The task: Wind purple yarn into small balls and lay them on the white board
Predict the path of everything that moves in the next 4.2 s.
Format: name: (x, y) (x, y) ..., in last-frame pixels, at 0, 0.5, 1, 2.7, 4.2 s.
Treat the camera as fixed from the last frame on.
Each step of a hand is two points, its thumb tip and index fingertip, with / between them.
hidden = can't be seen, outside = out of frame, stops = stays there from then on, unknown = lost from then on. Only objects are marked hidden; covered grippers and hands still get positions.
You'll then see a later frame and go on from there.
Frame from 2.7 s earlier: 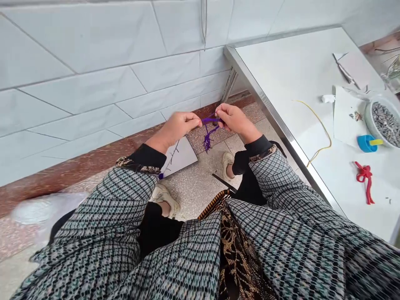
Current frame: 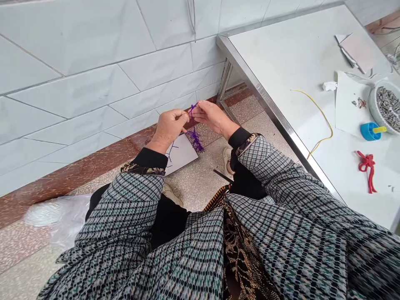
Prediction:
tangled purple yarn: (194, 136) (204, 134) (206, 134) (225, 130) (210, 126)
left hand: (189, 116)/(187, 120) (194, 114)/(190, 114) (190, 112)/(186, 119) (166, 109)/(170, 114) (82, 87)/(98, 100)
right hand: (187, 98)/(196, 108) (185, 103)/(193, 108) (188, 99)/(196, 108) (216, 115)/(218, 122) (206, 51)/(210, 68)

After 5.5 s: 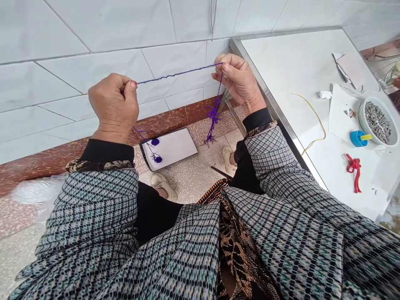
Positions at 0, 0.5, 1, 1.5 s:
small purple yarn ball: (158, 159) (168, 161) (163, 163) (164, 162)
right hand: (215, 69)/(225, 72) (218, 62)/(226, 70) (218, 63)/(228, 73) (219, 70)/(224, 80)

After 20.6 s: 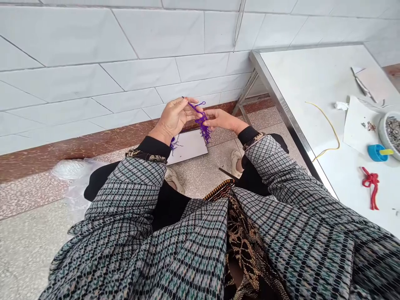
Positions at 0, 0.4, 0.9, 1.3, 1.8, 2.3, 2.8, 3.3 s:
tangled purple yarn: (204, 127) (208, 122) (202, 118) (162, 136) (179, 147) (195, 136) (185, 128) hidden
left hand: (192, 90)/(197, 104) (159, 83)/(166, 92) (99, 92)/(117, 91) (140, 93)/(148, 106) (118, 86)/(141, 110) (43, 92)/(91, 89) (64, 114)/(77, 106) unknown
right hand: (197, 125)/(197, 122) (208, 116)/(215, 122) (243, 119)/(241, 122) (223, 123)/(219, 123) (184, 150)/(184, 150) (212, 138)/(210, 135) (246, 119)/(255, 127) unknown

